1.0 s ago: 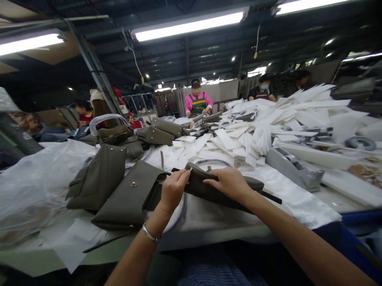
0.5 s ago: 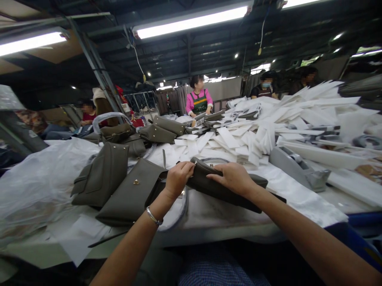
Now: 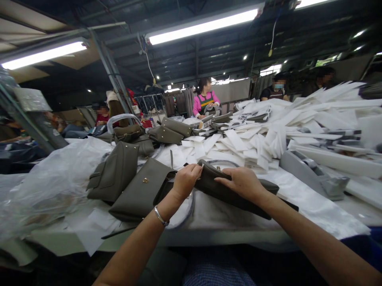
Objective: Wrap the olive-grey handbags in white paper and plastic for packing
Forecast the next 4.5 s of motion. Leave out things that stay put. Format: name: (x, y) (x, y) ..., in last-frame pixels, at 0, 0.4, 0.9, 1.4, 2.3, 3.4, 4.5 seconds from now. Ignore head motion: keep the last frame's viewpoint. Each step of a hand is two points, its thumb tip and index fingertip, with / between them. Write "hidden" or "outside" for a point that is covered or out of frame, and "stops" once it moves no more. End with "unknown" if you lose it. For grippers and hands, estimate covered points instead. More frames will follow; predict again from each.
left hand: (201, 170)/(202, 171) (197, 169)/(199, 170) (187, 184)/(192, 186) (199, 184)/(205, 175) (185, 188)/(186, 181) (252, 208)/(257, 198) (335, 236)/(330, 233)
right hand: (217, 178)/(225, 180) (217, 178)/(227, 180) (219, 179)/(227, 179) (217, 181)/(225, 181) (220, 188)/(224, 182) (268, 223)/(266, 225) (351, 250)/(341, 250)

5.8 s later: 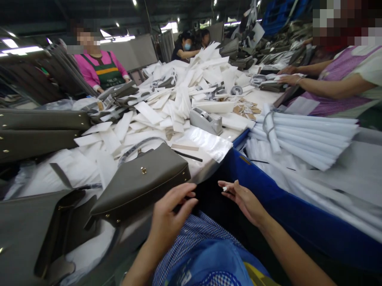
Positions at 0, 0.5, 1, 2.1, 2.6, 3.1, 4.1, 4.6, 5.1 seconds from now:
olive-grey handbag with plastic-wrapped handle: (142, 181) (142, 181) (138, 173) (128, 153) (133, 153) (135, 154) (131, 145) (129, 145) (127, 147)
left hand: (193, 201)/(194, 186) (178, 200)/(177, 191) (74, 211)/(95, 209) (126, 146)/(133, 142) (142, 164)/(149, 155) (131, 159)/(137, 155) (134, 158)/(138, 151) (137, 162)/(137, 155) (133, 164)/(137, 158)
right hand: (234, 181)/(224, 192) (202, 181)/(194, 179) (159, 152)/(157, 146) (164, 143)/(163, 137) (149, 160)/(148, 164) (146, 164)/(142, 159) (139, 154)/(129, 152) (135, 151)/(126, 152) (137, 153)/(132, 154)

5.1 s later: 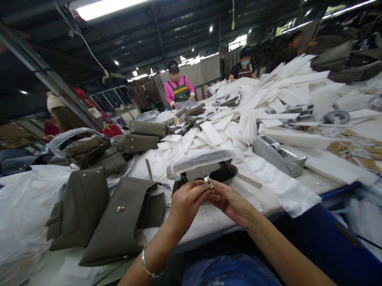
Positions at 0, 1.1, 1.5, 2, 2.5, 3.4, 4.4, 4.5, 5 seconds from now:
olive-grey handbag with plastic-wrapped handle: (205, 176) (206, 175) (207, 175) (207, 175) (206, 180) (201, 183) (209, 183) (209, 195) (204, 194)
left hand: (207, 192)/(211, 188) (206, 192)/(208, 188) (203, 190)/(206, 188) (202, 189)/(202, 188) (192, 182)/(193, 185) outside (185, 197)/(181, 182) (183, 202)/(183, 189) (197, 223)/(202, 198)
right hand: (212, 185)/(206, 181) (211, 184)/(205, 183) (212, 186)/(204, 184) (209, 188)/(201, 181) (206, 194)/(202, 183) (209, 193)/(207, 183) unknown

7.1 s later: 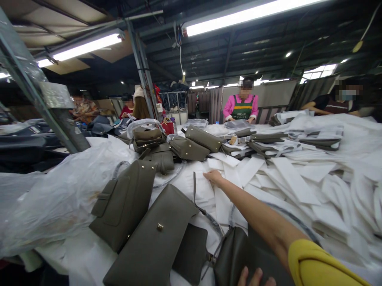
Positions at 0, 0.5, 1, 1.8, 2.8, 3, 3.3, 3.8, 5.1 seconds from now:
olive-grey handbag with plastic-wrapped handle: hidden (263, 267) outside (285, 283) stops
white wrapping paper sheet: (204, 184) (213, 183) (260, 207) (287, 279) outside (294, 285) outside outside outside
right hand: (203, 173)/(205, 172) (217, 167)/(220, 169) (292, 231)/(279, 221) outside outside outside outside outside outside/(275, 272)

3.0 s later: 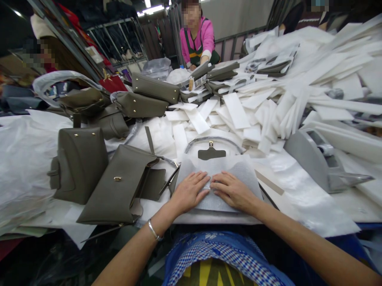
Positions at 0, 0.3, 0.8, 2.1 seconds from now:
right hand: (216, 192)/(209, 189) (217, 192)/(210, 191) (217, 192)/(210, 192) (210, 197)/(206, 178)

